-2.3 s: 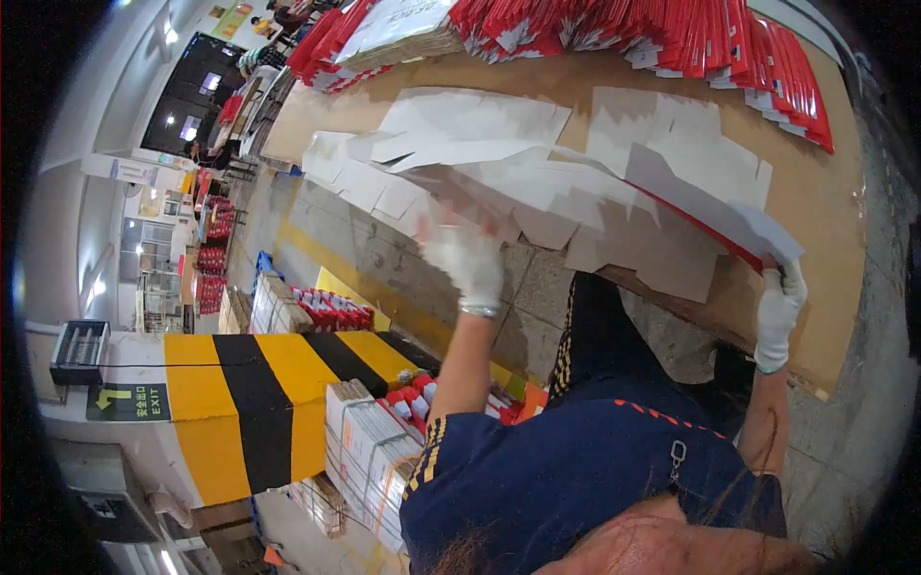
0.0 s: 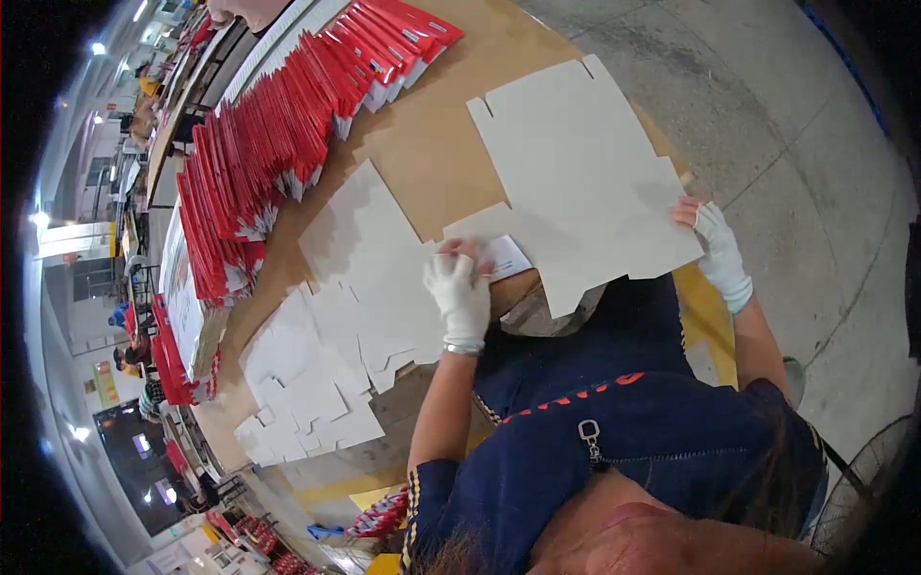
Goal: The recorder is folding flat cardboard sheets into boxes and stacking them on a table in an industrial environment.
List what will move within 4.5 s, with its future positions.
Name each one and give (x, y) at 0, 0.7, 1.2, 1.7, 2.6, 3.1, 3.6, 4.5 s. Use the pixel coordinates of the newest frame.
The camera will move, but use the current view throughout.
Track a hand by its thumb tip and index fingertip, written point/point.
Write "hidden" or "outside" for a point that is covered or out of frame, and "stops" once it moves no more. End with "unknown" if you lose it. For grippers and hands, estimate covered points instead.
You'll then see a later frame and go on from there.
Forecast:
red and white cardboard box blank: (568, 216) (576, 186) (565, 175) (534, 178) (566, 169) (585, 178) (588, 174) (585, 168)
left hand: (493, 275)/(488, 271) (591, 256)/(559, 201) (621, 313)/(600, 262) (469, 318)/(469, 297) (517, 328)/(470, 257) (462, 297)/(389, 266) (484, 256)/(454, 225) (536, 265)/(519, 221)
right hand: (687, 242)/(674, 220) (656, 243)/(663, 213) (629, 215)/(611, 185) (629, 184)/(599, 162) (600, 266)/(569, 242) (606, 262)/(578, 238) (608, 247)/(578, 235) (599, 256)/(572, 242)

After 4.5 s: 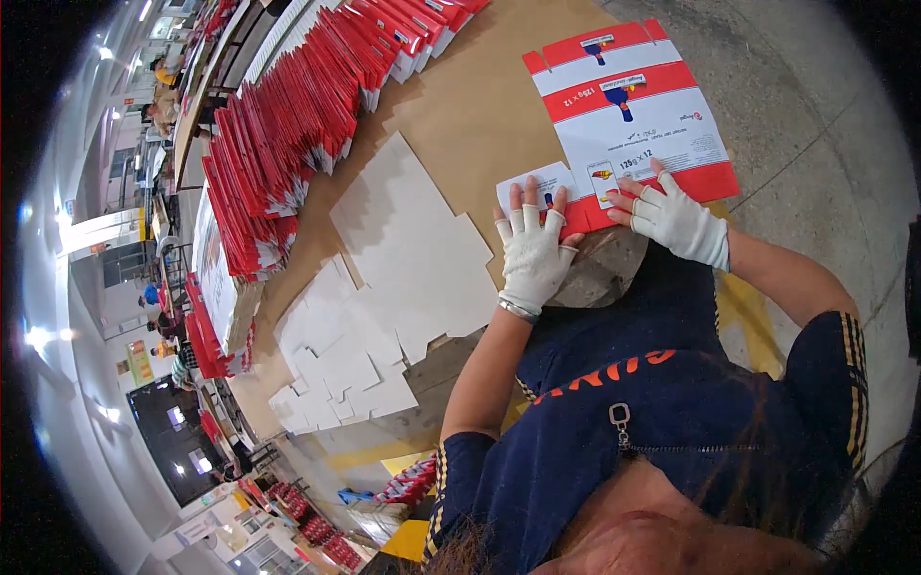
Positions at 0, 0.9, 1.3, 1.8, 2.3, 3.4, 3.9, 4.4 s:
red and white cardboard box blank: (629, 137) (639, 122) (585, 2) outside outside outside hidden hidden
red and white cardboard box blank: (407, 252) (407, 252) (407, 252) (407, 252) (407, 252) (407, 252) (420, 265) (412, 269)
left hand: (577, 236)/(560, 189) (654, 270)/(614, 208) (526, 325)/(495, 285) (514, 324)/(500, 296) (477, 209)/(456, 169) (462, 65)/(454, 20) (507, 351)/(500, 348) (532, 327)/(510, 317)
right hand: (642, 229)/(614, 213) (686, 240)/(684, 212) outside outside outside (455, 16)/(451, 17) (548, 297)/(482, 280) (488, 273)/(467, 276)

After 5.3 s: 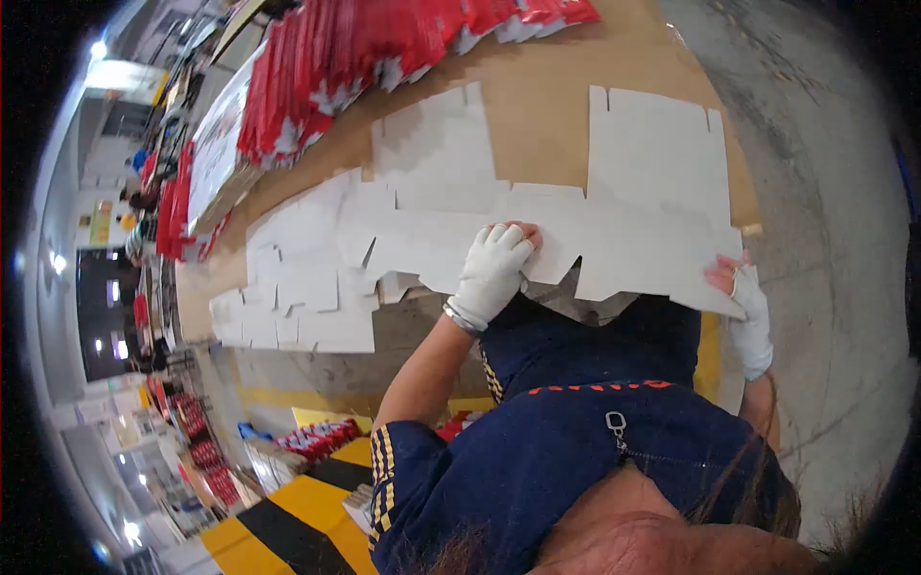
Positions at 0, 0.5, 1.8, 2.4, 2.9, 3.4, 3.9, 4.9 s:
red and white cardboard box blank: (640, 223) (659, 201) (645, 168) (659, 170) (678, 183) stops
left hand: (525, 259)/(537, 238) (598, 269)/(605, 247) (541, 284)/(551, 253) (580, 235)/(560, 191) (538, 280)/(538, 208) (516, 236)/(441, 192) (548, 211)/(519, 177) (601, 248)/(599, 200)
right hand: (721, 295)/(709, 281) (726, 281)/(752, 241) (722, 215)/(709, 182) (716, 244)/(693, 204) (663, 273)/(645, 236) (661, 273)/(645, 237) (666, 264)/(645, 237) (661, 265)/(642, 239)

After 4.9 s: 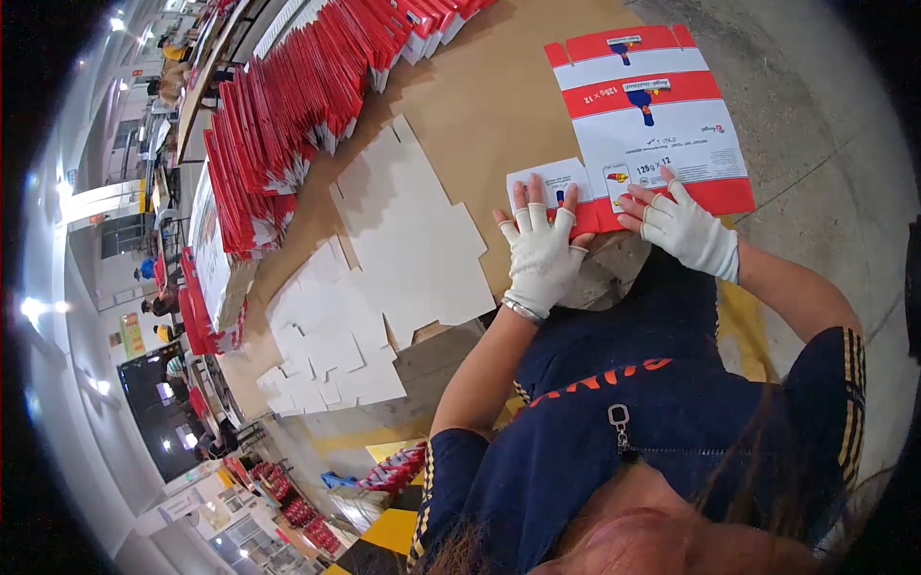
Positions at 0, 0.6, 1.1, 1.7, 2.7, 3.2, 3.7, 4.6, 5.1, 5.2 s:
red and white cardboard box blank: (648, 141) (642, 138) (632, 45) outside hidden hidden hidden hidden hidden hidden
red and white cardboard box blank: (406, 237) (406, 237) (406, 237) (402, 228) (612, 195) (609, 163) (666, 170) (566, 145) (567, 159) (565, 163)
left hand: (586, 237)/(568, 189) (583, 169)/(549, 134) (548, 316)/(519, 248) (486, 306)/(477, 277) (532, 271)/(525, 250) (597, 246)/(588, 230) (650, 260)/(636, 198) (492, 282)/(487, 270) (512, 322)/(483, 267) (484, 315)/(456, 271)
right hand: (653, 236)/(625, 215) (673, 281)/(661, 251) (751, 68)/(744, 53) outside (748, 227)/(735, 220) (717, 196)/(740, 156) (656, 232)/(655, 214) (676, 171)/(648, 138) (614, 251)/(581, 221) (614, 254)/(581, 222)

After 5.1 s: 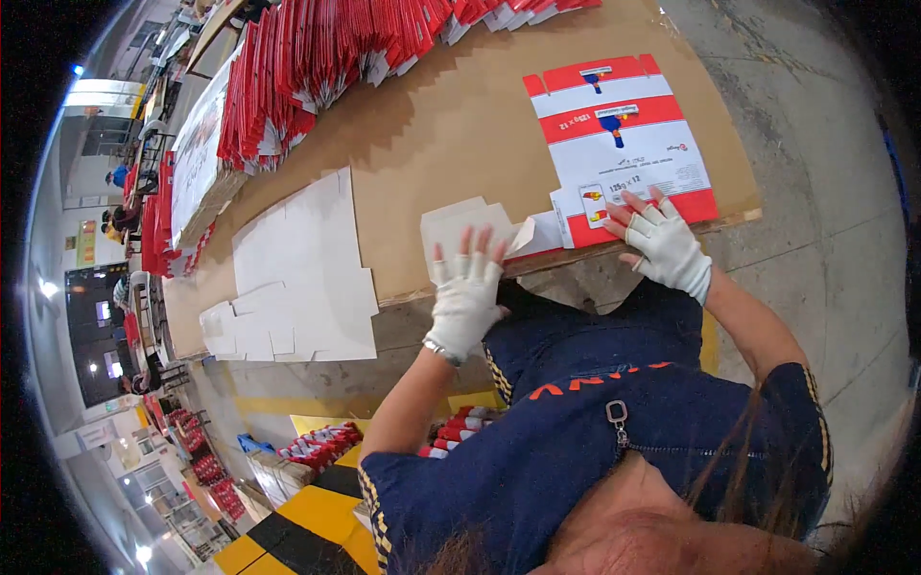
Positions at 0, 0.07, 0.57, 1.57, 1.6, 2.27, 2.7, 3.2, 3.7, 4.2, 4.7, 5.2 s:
red and white cardboard box blank: (619, 161) (616, 164) (617, 164) (618, 163) (620, 162) (664, 154) (653, 27) outside hidden hidden hidden hidden
red and white cardboard box blank: (298, 263) (298, 263) (298, 263) (298, 263) (298, 263) (298, 263) (298, 263) (300, 275) (446, 264) (619, 226) (615, 198) (697, 203)
left hand: (511, 306)/(500, 242) (481, 294)/(474, 237) (487, 226)/(463, 207) (553, 248)/(544, 204) (554, 248)/(544, 205) (636, 261)/(628, 216) (398, 321)/(340, 276) (369, 337)/(347, 325) (531, 384)/(498, 301) (523, 263)/(516, 252) (597, 235)/(591, 220) (653, 294)/(655, 226)
right hand: (630, 259)/(610, 222) (629, 261)/(610, 223) (632, 254)/(609, 223) (620, 252)/(597, 229) (620, 252)/(597, 229) (683, 270)/(682, 252) (731, 46)/(722, 29) (618, 4)/outside (555, 280)/(537, 277) (721, 244)/(711, 232) (706, 232)/(722, 205) (675, 251)/(675, 240)

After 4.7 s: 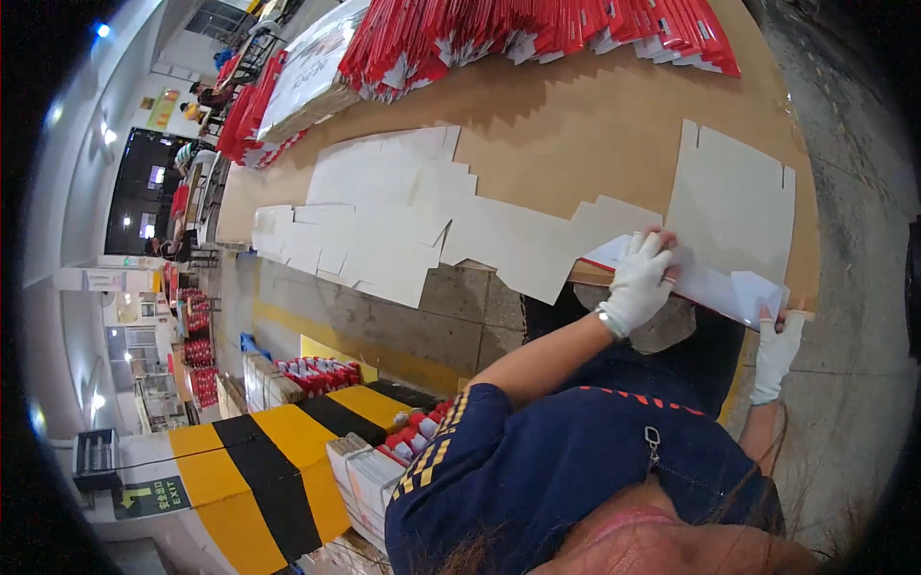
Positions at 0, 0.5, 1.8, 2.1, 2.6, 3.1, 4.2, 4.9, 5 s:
red and white cardboard box blank: (705, 244) (775, 278) (702, 207) (703, 206) (721, 209) (721, 200) (792, 122) outside outside
red and white cardboard box blank: (381, 172) (381, 172) (381, 172) (381, 172) (381, 172) (381, 172) (381, 172) (424, 181) (505, 184)
left hand: (676, 273)/(676, 256) (702, 349)/(728, 286) (584, 298)/(585, 233) (532, 225)/(478, 205) (602, 264)/(622, 220) (620, 265)/(629, 221) (437, 299)/(397, 237) (448, 257)/(448, 252) (534, 292)/(534, 282)
right hand: (767, 313)/(789, 294) (734, 319)/(737, 310) (684, 308)/(680, 265) (677, 308)/(675, 265) (691, 283)/(672, 255) (677, 288)/(662, 260) (847, 178)/(846, 157) (602, 217)/(581, 183) (567, 289)/(542, 265)

